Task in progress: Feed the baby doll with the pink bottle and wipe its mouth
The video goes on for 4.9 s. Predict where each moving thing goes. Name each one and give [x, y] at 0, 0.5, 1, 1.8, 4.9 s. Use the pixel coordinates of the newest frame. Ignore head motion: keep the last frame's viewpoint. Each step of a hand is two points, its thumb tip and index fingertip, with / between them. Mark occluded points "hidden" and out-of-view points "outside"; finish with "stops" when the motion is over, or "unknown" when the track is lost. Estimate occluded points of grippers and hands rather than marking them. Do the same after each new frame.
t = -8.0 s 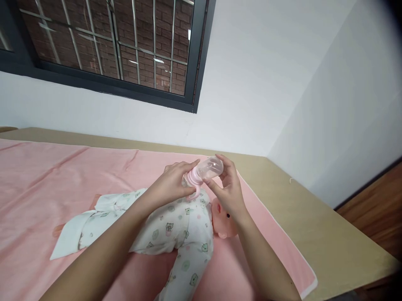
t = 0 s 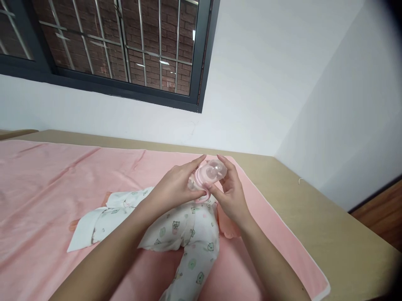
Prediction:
pink baby bottle: [201, 178] [159, 160] [148, 171] [147, 174] hidden
clear bottle cap: [216, 171] [248, 162] [243, 186] stops
left hand: [203, 189]/[207, 156] [161, 165]/[160, 153] [152, 174]/[147, 163] [150, 175]/[136, 161] [173, 158]/[167, 147]
right hand: [208, 184]/[218, 156] [242, 166]/[252, 156] [239, 183]/[248, 177] [242, 181]/[248, 178] unknown

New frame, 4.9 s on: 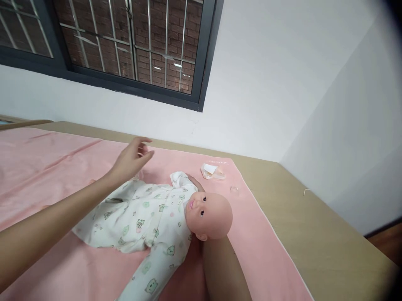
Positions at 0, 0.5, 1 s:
pink baby bottle: hidden [133, 169] [146, 162]
left hand: [154, 152]/[151, 142] [139, 173]/[132, 158] [151, 161]/[149, 149]

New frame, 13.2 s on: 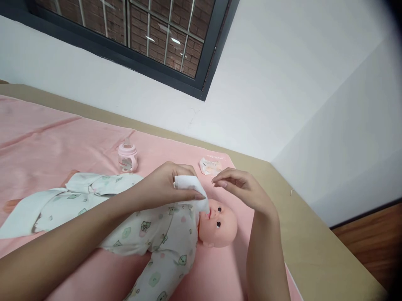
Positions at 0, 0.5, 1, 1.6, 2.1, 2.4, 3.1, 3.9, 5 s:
white wipe: [193, 190] [202, 213] [201, 212] [201, 211] [202, 208] [202, 208] [204, 206] [206, 207] [207, 209]
left hand: [204, 197]/[198, 197] [201, 213]/[191, 216] unknown
right hand: [223, 183]/[215, 181] [213, 181]/[212, 183] stops

